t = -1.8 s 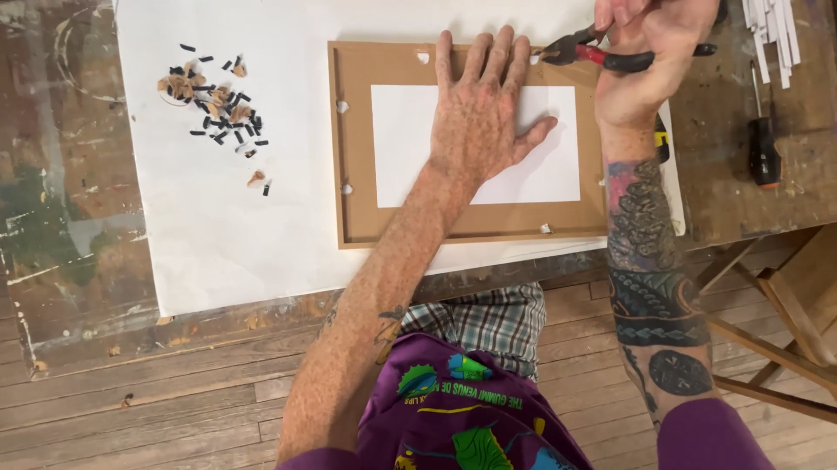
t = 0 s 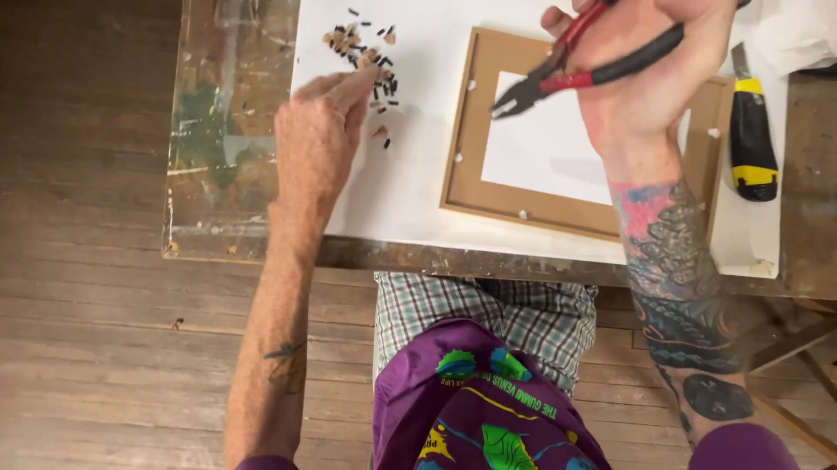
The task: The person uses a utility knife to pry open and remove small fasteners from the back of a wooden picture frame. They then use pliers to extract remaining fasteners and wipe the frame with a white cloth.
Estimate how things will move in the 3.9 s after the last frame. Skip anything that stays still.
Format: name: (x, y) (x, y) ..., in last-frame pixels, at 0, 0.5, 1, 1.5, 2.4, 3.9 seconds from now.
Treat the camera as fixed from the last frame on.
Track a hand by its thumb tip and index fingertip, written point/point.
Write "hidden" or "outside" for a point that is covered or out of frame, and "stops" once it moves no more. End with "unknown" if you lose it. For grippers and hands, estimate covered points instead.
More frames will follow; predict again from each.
wooden picture frame: (582, 146) (582, 146) (574, 150) (552, 163) (551, 156) (551, 156)
red and black pliers: hidden (733, 88) (749, 177) (733, 61) (673, 14) (703, 6)
left hand: (370, 90)/(378, 67) (564, 304)/(547, 251) (571, 245)/(506, 187) (540, 105)/(526, 49) (604, 86)/(604, 24) (485, 23)/(480, 36)

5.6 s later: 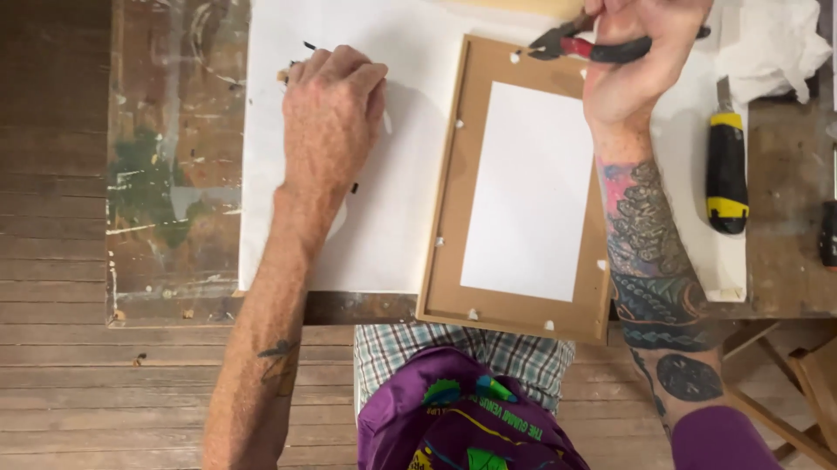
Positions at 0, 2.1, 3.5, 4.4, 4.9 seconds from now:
wooden picture frame: (528, 191) (528, 191) (528, 191) (540, 200) (548, 202)
left hand: (385, 74)/(383, 65) (370, 94)/(374, 92) (499, 334)/(463, 273) (471, 343)/(467, 321) (474, 328)/(471, 317)

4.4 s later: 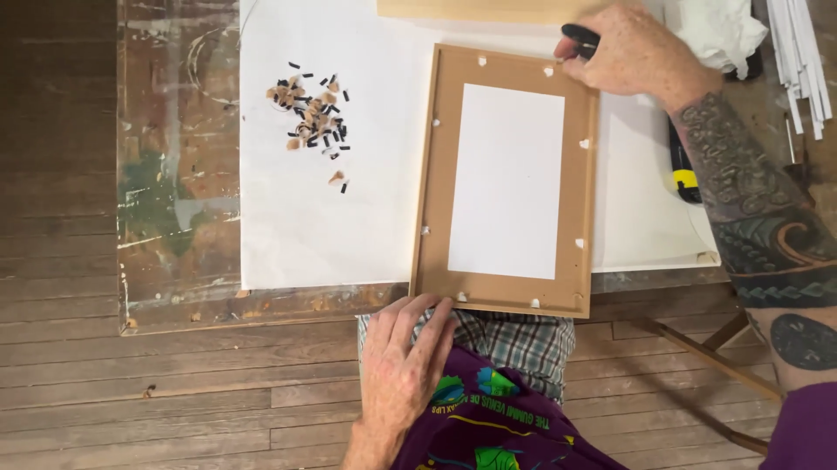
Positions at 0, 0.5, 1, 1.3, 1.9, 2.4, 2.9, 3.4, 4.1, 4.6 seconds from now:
wooden picture frame: (506, 181) (512, 181) (504, 183) (504, 183) (501, 179) (504, 184) (537, 211) (532, 156) (521, 156) (521, 156)
red and black pliers: (586, 39) (587, 54) (727, 34) (516, 125) (562, 49) (557, 65) (645, 97) (746, 134) (542, 28) (486, 51)
left hand: (454, 319)/(447, 297) (456, 305)/(450, 292) (468, 311)/(446, 286) (478, 180)/(467, 141) (294, 154)/(284, 99) (486, 387)/(436, 325) (454, 313)/(398, 251) (418, 157)/(377, 97) (470, 110)/(444, 58) (471, 120)/(427, 37)
right hand: (563, 62)/(566, 62) (563, 57)/(570, 60) (666, 52)/(675, 52) (472, 152)/(476, 154) (539, 76)/(527, 51) (535, 90)/(531, 70) unknown

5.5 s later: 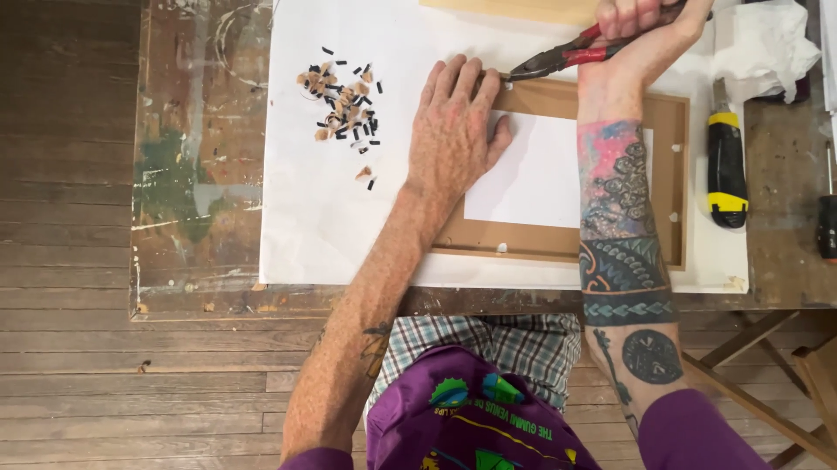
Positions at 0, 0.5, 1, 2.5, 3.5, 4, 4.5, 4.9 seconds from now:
red and black pliers: (582, 50) (550, 45) (582, 37) (578, 48) (580, 46) (612, 46) (687, 68) (754, 87)
small black metal fastener: (507, 77) (511, 74) (509, 74) (509, 77) (513, 78) (522, 77) (353, 62) hidden
left hand: (505, 119)/(492, 76) (509, 117)/(496, 72) (507, 117)/(495, 73) (507, 118)/(495, 71) (507, 119)/(494, 72) (525, 112)/(523, 66) (365, 70)/(365, 60) (640, 148)/(637, 62)
right hand: outside/(659, 25) outside outside/(659, 7) outside/(663, 17) outside/(654, 8) outside/(715, 14) unknown

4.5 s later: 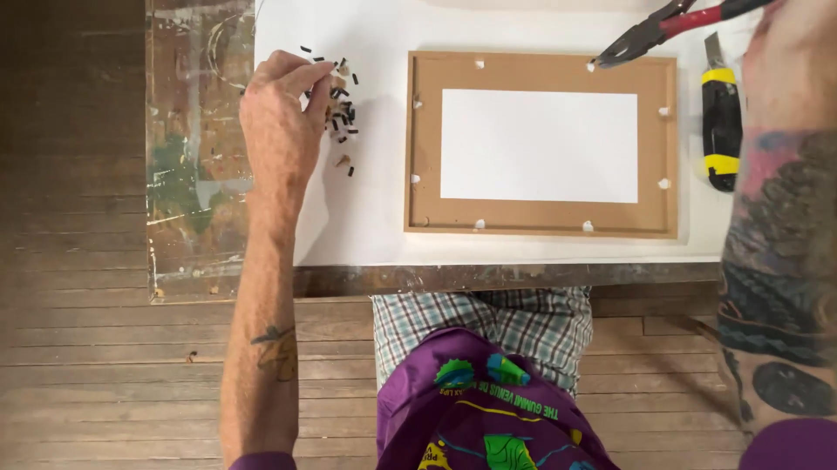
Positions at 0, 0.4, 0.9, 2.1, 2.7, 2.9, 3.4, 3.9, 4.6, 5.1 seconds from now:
red and black pliers: (629, 38) (725, 45) (627, 131) (669, 135) (696, 23) (662, 35) (625, 39) (639, 26) (612, 47) (722, 154)
small black metal fastener: (592, 60) (592, 60) (592, 60) (592, 60) (592, 60) (592, 60) (592, 64) (596, 60) (528, 91) hidden
left hand: (329, 74)/(328, 65) (590, 124)/(574, 39) (539, 37)/(593, 83) (580, 90)/(618, 99) (576, 110)/(564, 49) (580, 107)/(567, 47) (584, 106)/(568, 47) (578, 102)/(572, 46) (534, 101)/(538, 66) (339, 102)/(331, 68)

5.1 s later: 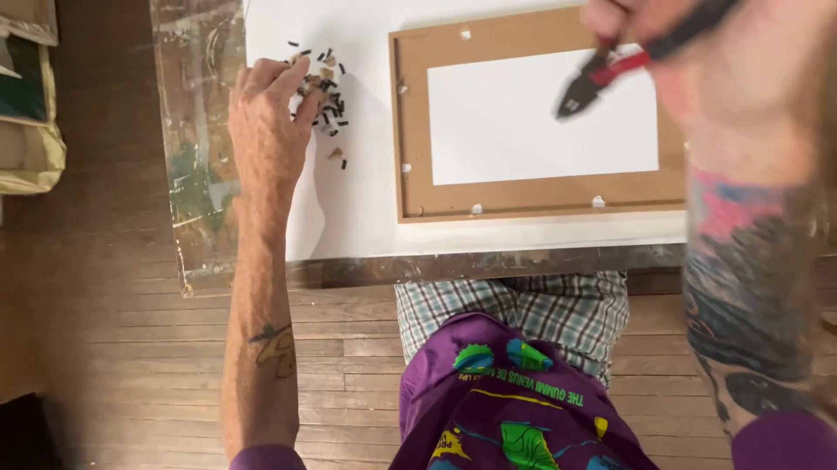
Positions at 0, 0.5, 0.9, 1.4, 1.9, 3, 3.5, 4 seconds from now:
wooden picture frame: (543, 116) (549, 112) (542, 117) (531, 130) stops
red and black pliers: (744, 112) outside outside outside (793, 156) stops
yellow and black utility knife: (768, 80) (768, 80) (768, 80) (764, 79) outside (433, 46) (507, 39) (618, 22)
left hand: (318, 95)/(302, 61) (398, 91)/(382, 103) (387, 99)/(391, 50) (311, 98)/(307, 90) (376, 120)/(366, 92) (520, 248)/(494, 131) stops

